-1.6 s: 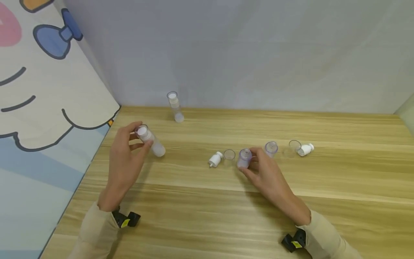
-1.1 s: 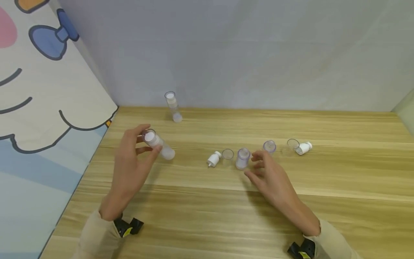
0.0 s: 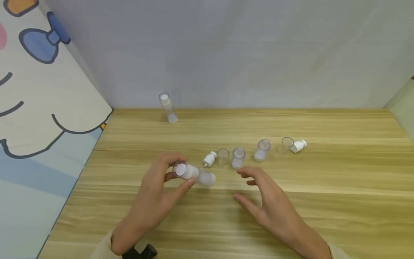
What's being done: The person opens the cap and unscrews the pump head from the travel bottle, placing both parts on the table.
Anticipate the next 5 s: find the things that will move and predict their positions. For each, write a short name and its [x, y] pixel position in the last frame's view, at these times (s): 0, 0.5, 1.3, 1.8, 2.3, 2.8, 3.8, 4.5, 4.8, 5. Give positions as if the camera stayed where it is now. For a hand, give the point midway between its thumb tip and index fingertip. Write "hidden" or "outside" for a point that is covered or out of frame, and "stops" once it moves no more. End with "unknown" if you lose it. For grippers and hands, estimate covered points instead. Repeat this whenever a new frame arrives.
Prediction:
clear travel bottle body: [204, 177] [220, 187] [236, 192] [239, 192] [240, 194] [238, 194] [243, 203] [245, 202] [247, 204] [249, 208]
white pump head: [187, 171] [202, 182] [212, 189] [216, 189] [217, 194] [215, 196] [218, 200] [221, 202] [223, 204] [224, 206]
clear plastic cap: [183, 170] [198, 182] [206, 189] [208, 189] [211, 191] [209, 192] [214, 199] [216, 200] [218, 201] [220, 204]
left hand: [189, 169] [203, 180] [211, 187] [217, 186] [220, 191] [219, 194] [222, 200] [224, 199] [225, 200] [227, 203]
right hand: [233, 181] [227, 186] [230, 189] [229, 189] [229, 190] [230, 192] [234, 201] [237, 199] [240, 201] [240, 204]

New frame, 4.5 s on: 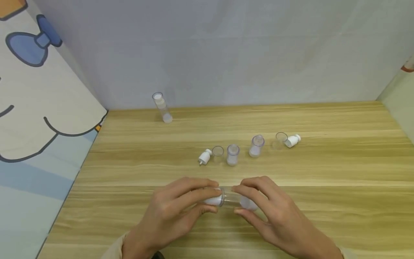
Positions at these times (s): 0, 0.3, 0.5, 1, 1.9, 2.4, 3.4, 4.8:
clear travel bottle body: [238, 199] [239, 201] [241, 204] [243, 212] [270, 214] [277, 215] [286, 217] [282, 221]
white pump head: [213, 199] [216, 201] [217, 203] [218, 210] [243, 209] [256, 206] [271, 207] [265, 213]
clear plastic cap: [209, 197] [211, 199] [213, 202] [211, 208] [189, 198] [189, 180] [187, 161] [194, 159]
left hand: [216, 196] [218, 197] [220, 200] [221, 209] [195, 197] [195, 177] [190, 158] [195, 159]
right hand: [230, 196] [233, 198] [233, 200] [234, 208] [258, 210] [264, 208] [274, 209] [270, 214]

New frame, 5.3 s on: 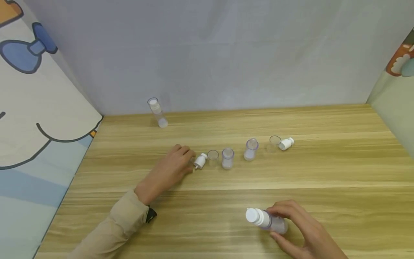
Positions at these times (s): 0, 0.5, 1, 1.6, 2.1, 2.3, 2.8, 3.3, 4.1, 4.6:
clear travel bottle body: [275, 224] [273, 224] [273, 221] [271, 217] [266, 218] [262, 217] [252, 218] [248, 223] [245, 225] [247, 219]
white pump head: [257, 217] [254, 217] [254, 213] [251, 210] [242, 209] [238, 209] [231, 216] [228, 224] [224, 224] [224, 217]
left hand: [192, 162] [194, 160] [191, 160] [194, 171] [202, 185] [212, 192] [227, 210] [223, 219] [224, 223] [226, 212]
right hand: [263, 216] [260, 217] [260, 215] [258, 212] [251, 212] [248, 212] [239, 213] [237, 218] [240, 221] [240, 215]

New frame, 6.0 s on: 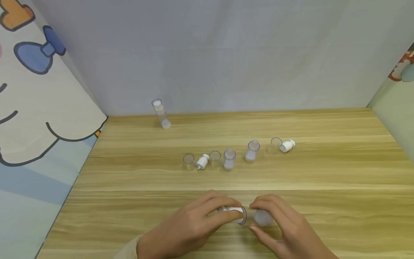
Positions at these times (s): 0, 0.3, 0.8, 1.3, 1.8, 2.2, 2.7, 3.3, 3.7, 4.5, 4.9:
clear travel bottle body: [257, 217] [255, 217] [250, 223] [252, 222] [252, 222] [252, 222] [251, 223] [249, 227] [250, 225] stops
white pump head: [234, 212] [232, 217] [225, 222] [228, 219] [228, 221] [227, 219] [224, 219] [227, 226] [223, 223] [220, 220] [218, 217]
left hand: [232, 211] [230, 213] [220, 218] [232, 221] [224, 219] [223, 218] [226, 218] [222, 219] [233, 223] [223, 222] [220, 217]
right hand: [246, 212] [245, 212] [241, 215] [242, 216] [242, 216] [241, 216] [241, 216] [238, 221] [240, 218] [242, 218] [243, 217]

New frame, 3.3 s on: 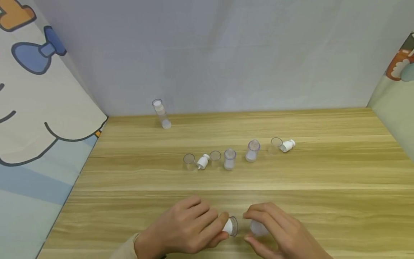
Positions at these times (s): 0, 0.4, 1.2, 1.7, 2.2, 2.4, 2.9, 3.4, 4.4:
white pump head: [228, 226] [224, 222] [221, 220] [219, 217] [207, 199] [202, 193] [189, 177] [181, 165] [173, 158]
left hand: [223, 218] [234, 222] [225, 222] [221, 216] [212, 199] [207, 191] [195, 173] [188, 162] [178, 156]
right hand: [239, 220] [241, 217] [243, 217] [245, 216] stops

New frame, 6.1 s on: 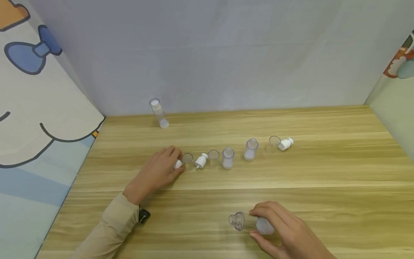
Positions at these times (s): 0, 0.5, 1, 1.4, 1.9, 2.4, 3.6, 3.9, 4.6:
left hand: [181, 161] [181, 159] [182, 159] [183, 159] [183, 159] [182, 160] [181, 163] [180, 163] [175, 154]

